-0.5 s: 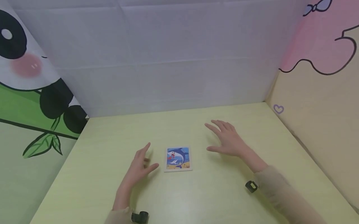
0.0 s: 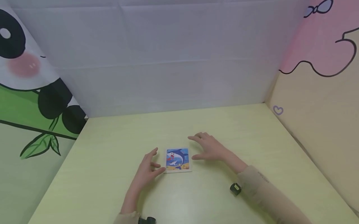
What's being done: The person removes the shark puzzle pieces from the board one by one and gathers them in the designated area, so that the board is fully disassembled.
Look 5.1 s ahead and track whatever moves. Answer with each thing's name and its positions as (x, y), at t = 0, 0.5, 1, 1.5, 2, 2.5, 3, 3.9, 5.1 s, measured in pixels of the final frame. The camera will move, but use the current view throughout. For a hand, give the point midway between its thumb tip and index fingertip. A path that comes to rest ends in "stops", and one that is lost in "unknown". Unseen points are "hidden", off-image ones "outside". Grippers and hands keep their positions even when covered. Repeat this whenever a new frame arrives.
left hand: (156, 157) (159, 159) (161, 160) (164, 161) stops
right hand: (185, 147) (181, 152) (179, 152) (179, 153) (178, 153) stops

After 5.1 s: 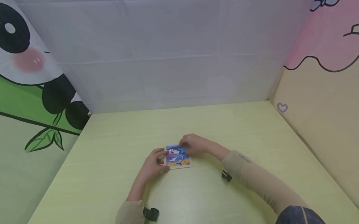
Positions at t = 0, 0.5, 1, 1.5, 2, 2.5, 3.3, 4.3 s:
light blue corner puzzle piece: (183, 149) (185, 149) (200, 143) (220, 135) (228, 131) stops
right hand: (177, 150) (180, 149) (195, 142) (215, 135) (223, 130) stops

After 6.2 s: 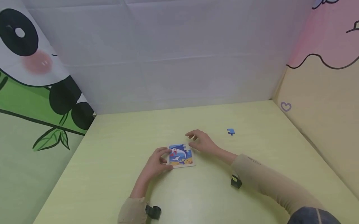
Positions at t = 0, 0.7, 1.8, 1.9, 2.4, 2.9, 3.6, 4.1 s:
dark blue edge puzzle piece: (180, 147) (180, 147) (181, 147) (181, 146) (183, 145) (195, 138) (215, 132) (216, 132)
right hand: (183, 139) (179, 147) (177, 147) (177, 147) (178, 145) (191, 138) (211, 132) (213, 132)

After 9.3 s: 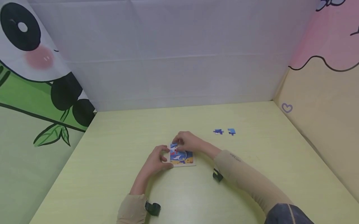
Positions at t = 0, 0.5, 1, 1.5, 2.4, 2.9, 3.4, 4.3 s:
blue and white corner puzzle piece: (174, 147) (174, 146) (179, 141) (195, 130) (203, 133) stops
right hand: (169, 146) (169, 146) (174, 140) (190, 129) (200, 132) stops

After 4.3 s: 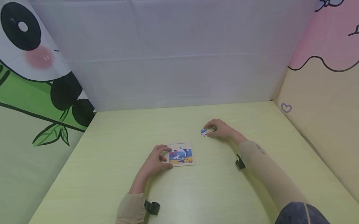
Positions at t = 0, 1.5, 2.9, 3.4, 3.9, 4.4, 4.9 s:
blue puzzle piece with white stripe: (188, 152) (189, 153) (188, 152) (193, 149) (207, 148) (222, 147) (233, 143)
right hand: (200, 131) (182, 152) (183, 152) (188, 149) (202, 149) (216, 147) (227, 142)

